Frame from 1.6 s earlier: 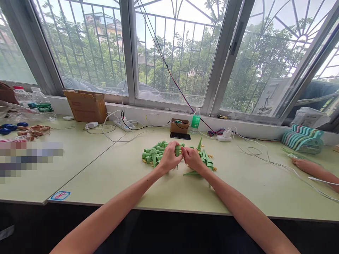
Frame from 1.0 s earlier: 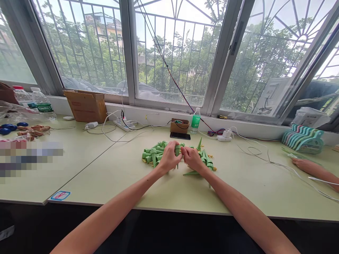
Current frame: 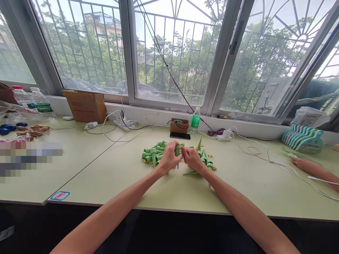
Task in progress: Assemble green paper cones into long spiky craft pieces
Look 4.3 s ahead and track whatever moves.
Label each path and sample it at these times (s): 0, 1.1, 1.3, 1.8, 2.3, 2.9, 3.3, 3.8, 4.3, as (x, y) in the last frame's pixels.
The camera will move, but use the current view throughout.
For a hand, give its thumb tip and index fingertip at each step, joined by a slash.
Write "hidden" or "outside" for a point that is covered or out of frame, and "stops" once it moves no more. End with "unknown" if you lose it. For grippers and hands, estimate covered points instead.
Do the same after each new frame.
right hand: (182, 147)/(184, 159) (181, 147)/(186, 159) (181, 147)/(186, 159) (182, 147)/(184, 156) (181, 148)/(182, 152) (182, 147)/(185, 155) (182, 148)/(181, 151) (183, 146)/(186, 154) (182, 148)/(183, 153)

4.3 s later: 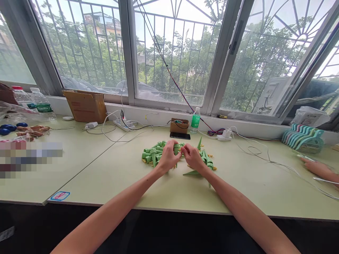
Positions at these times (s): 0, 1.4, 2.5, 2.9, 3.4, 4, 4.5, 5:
green paper cone: (176, 154) (178, 156) (169, 143) (173, 144) (175, 146) (179, 148) (183, 148) (191, 144)
left hand: (180, 151)/(179, 146) (182, 150)/(179, 145) (173, 141)/(172, 140) (177, 143)/(175, 139) (179, 146)/(179, 143) (181, 148)/(180, 147) (185, 151)/(184, 154) (185, 153)/(183, 147)
right hand: (182, 147)/(183, 153) (183, 145)/(187, 155) (183, 147)/(184, 154) (184, 146)/(184, 149) (187, 144)/(186, 146) (187, 143)/(188, 146) (188, 143)/(190, 142) (194, 140)/(194, 141)

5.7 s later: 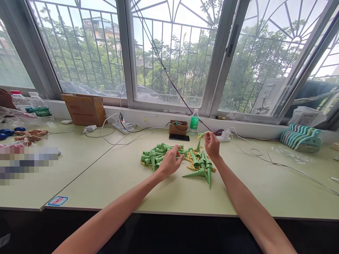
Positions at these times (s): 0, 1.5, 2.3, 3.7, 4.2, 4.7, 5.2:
left hand: (184, 155)/(182, 151) (185, 156)/(183, 153) (185, 156)/(184, 158) (187, 163)/(185, 167) (187, 163)/(185, 168) (187, 163)/(184, 168) (177, 160)/(177, 162)
right hand: (206, 135)/(205, 134) (203, 135)/(203, 139) (195, 140)/(196, 146) (191, 152)/(192, 150) stops

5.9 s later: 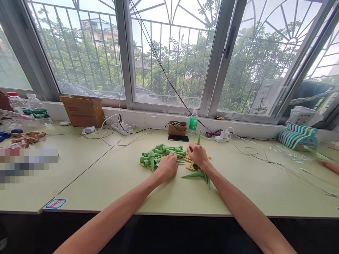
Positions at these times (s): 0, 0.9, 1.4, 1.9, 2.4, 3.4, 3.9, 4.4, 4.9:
green paper cone: (180, 163) (179, 154) (179, 150) (177, 148) (178, 150) (179, 149) (175, 146) (169, 144) (169, 145)
left hand: (176, 163)/(176, 163) (179, 157)/(180, 157) (180, 153)/(181, 152) (181, 150)/(178, 154) (181, 152)/(178, 156) (181, 152)/(177, 158) (178, 148)/(176, 153) (175, 145)/(173, 151) (175, 145)/(173, 151)
right hand: (189, 148)/(190, 152) (195, 141)/(195, 147) (186, 149)/(190, 156) (186, 163)/(188, 164) (188, 166)/(189, 168) (181, 154)/(182, 157) (181, 150)/(181, 154) (180, 150)/(179, 151) (181, 149)/(179, 150)

